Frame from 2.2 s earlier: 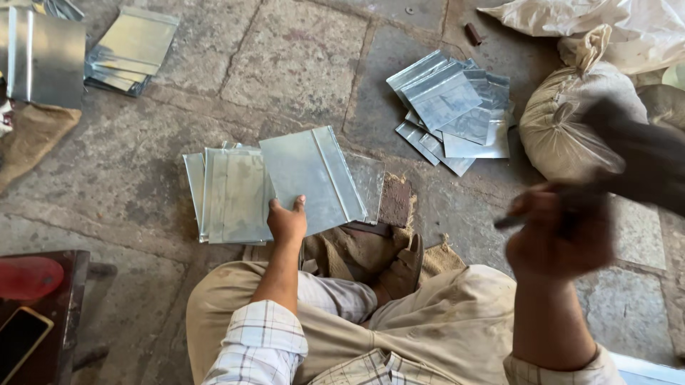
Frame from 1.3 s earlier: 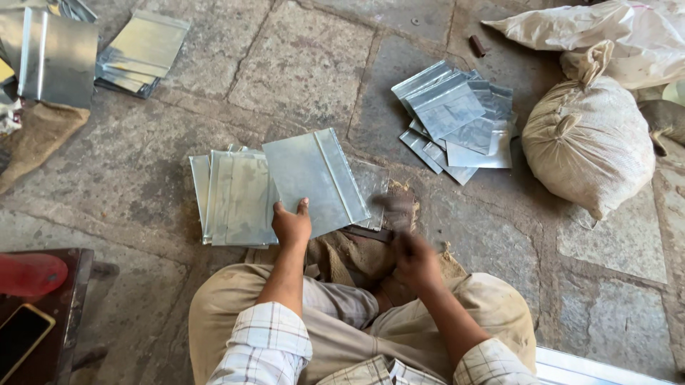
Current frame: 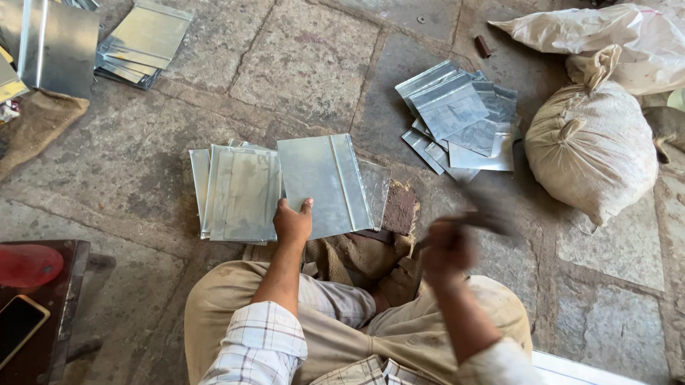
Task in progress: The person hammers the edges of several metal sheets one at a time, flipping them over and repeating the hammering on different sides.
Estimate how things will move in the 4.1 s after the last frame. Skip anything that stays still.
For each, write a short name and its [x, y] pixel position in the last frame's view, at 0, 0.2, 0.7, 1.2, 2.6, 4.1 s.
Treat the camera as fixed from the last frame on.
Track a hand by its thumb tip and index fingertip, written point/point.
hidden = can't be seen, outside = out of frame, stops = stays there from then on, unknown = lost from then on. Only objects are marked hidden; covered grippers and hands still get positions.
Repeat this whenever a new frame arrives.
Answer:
metal hammer: [469, 220] [405, 208] [466, 224] [537, 161] [538, 185] [428, 214]
ridged silver metal sheet: [323, 186] [323, 187] [327, 189] [332, 194] [333, 200] [332, 203]
right hand: [442, 224]/[443, 223] [402, 226]/[403, 220] [436, 227]/[440, 218] [490, 195]/[492, 191] [488, 206]/[489, 205] [422, 224]/[420, 224]

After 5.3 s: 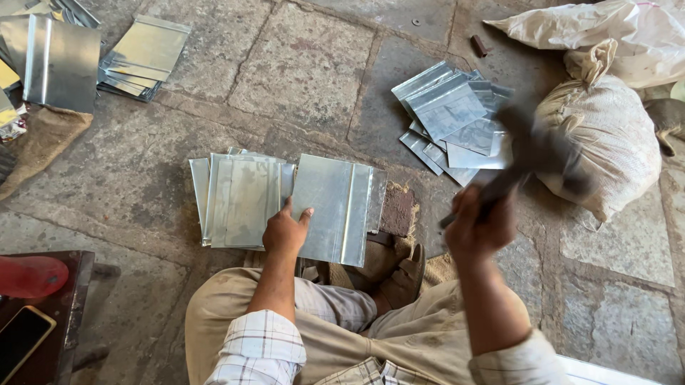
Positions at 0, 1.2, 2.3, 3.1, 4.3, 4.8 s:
metal hammer: [514, 174] [493, 133] [404, 197] [430, 165] [411, 179] [405, 184]
right hand: [468, 198]/[472, 201] [467, 174]/[470, 182] [408, 213]/[414, 200] [426, 186]/[437, 173] [411, 201]/[417, 187] [404, 188]/[408, 177]

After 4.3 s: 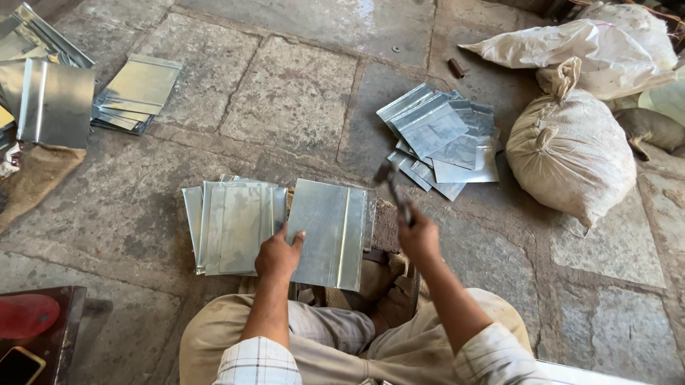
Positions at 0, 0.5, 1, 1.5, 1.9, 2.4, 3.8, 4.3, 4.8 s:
metal hammer: [397, 197] [391, 202] [396, 202] [561, 134] [379, 183] [406, 203] [428, 221] [519, 126] [396, 186]
right hand: [398, 218]/[404, 204] [389, 206]/[393, 195] [393, 213]/[396, 206] [494, 167]/[509, 146] [385, 206]/[391, 187] [394, 206]/[394, 208] [416, 217]/[416, 218] [482, 167]/[490, 161] [399, 215]/[409, 194]

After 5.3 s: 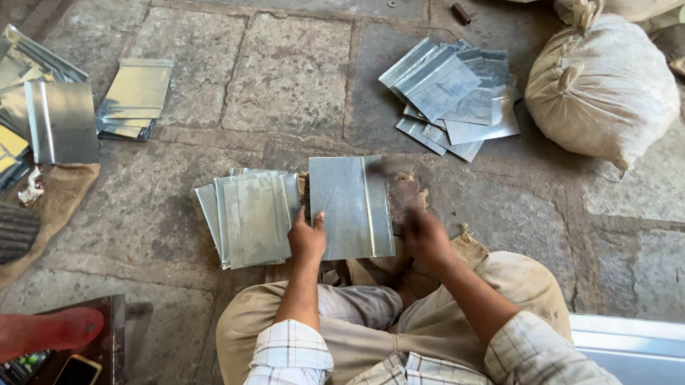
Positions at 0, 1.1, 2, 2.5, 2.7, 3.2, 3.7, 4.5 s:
metal hammer: [402, 196] [507, 77] [608, 194] [470, 110] [613, 169] [446, 127] [385, 215] [382, 208]
ridged silver metal sheet: [350, 207] [343, 202] [339, 200] [330, 196] [330, 195] [327, 196] [321, 195] [319, 195]
left hand: [322, 211]/[302, 206] [314, 209]/[300, 204] [311, 210]/[296, 204] [303, 208]/[302, 214] [307, 208]/[300, 215] [303, 207]/[297, 215] [302, 207]/[295, 213] [298, 206]/[293, 213]
right hand: [406, 213]/[408, 201] [478, 133]/[482, 131] [495, 196]/[504, 192] [462, 154]/[469, 152] [502, 187]/[520, 166] [447, 169]/[461, 176] [399, 238]/[399, 218] [404, 239]/[404, 217]

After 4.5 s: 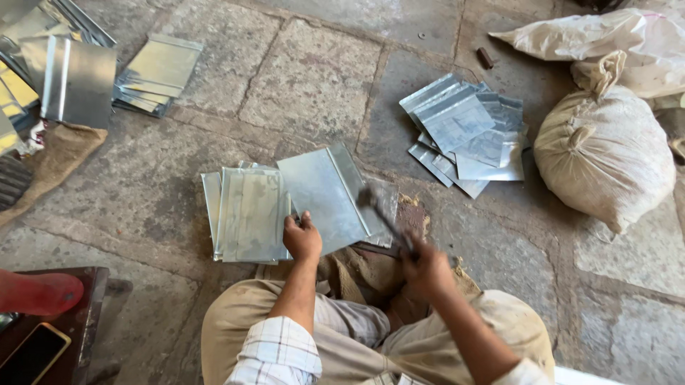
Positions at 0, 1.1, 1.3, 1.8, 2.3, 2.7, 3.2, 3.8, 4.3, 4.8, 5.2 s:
metal hammer: [387, 221] [609, 241] [417, 228] [606, 219] [417, 190] [481, 246] [527, 188] [402, 242] [459, 213] [431, 210] [491, 141]
ridged silver metal sheet: [327, 199] [324, 195] [324, 194] [326, 193] [324, 193] [325, 193] [325, 192] [322, 192] [350, 225] stops
left hand: [306, 206]/[299, 212] [301, 201]/[293, 206] [301, 203]/[297, 210] [309, 200]/[295, 206] [307, 201]/[292, 206] [307, 202]/[295, 207] [307, 199]/[293, 204] [307, 201]/[294, 206] [323, 221]/[309, 217] [332, 231]/[312, 226] [332, 231]/[312, 226]
right hand: [404, 255]/[407, 234] [521, 235]/[540, 226] [417, 264]/[414, 252] [544, 217]/[575, 205] [426, 229]/[432, 221] [438, 250]/[445, 237] [484, 227]/[496, 218] [412, 272]/[415, 249] [463, 246]/[469, 238] [440, 229]/[436, 224] [469, 187]/[478, 183]

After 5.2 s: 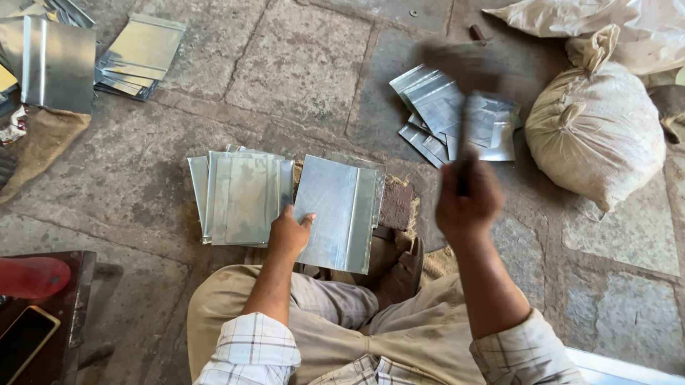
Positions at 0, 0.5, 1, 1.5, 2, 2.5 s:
metal hammer: [467, 118] [399, 166] [386, 192] [394, 193] [429, 240] [434, 244]
ridged silver metal sheet: [335, 213] [336, 214] [335, 213] [335, 214] [354, 193] [351, 210]
left hand: [314, 214]/[294, 209] [315, 215]/[292, 208] [315, 215]/[292, 207] [315, 214]/[294, 209] [323, 198]/[320, 196] [313, 202]/[310, 179]
right hand: [444, 166]/[454, 161] [408, 195]/[413, 177] [395, 207]/[400, 185] [399, 214]/[402, 194] [414, 255]/[415, 257] [422, 255]/[422, 258]

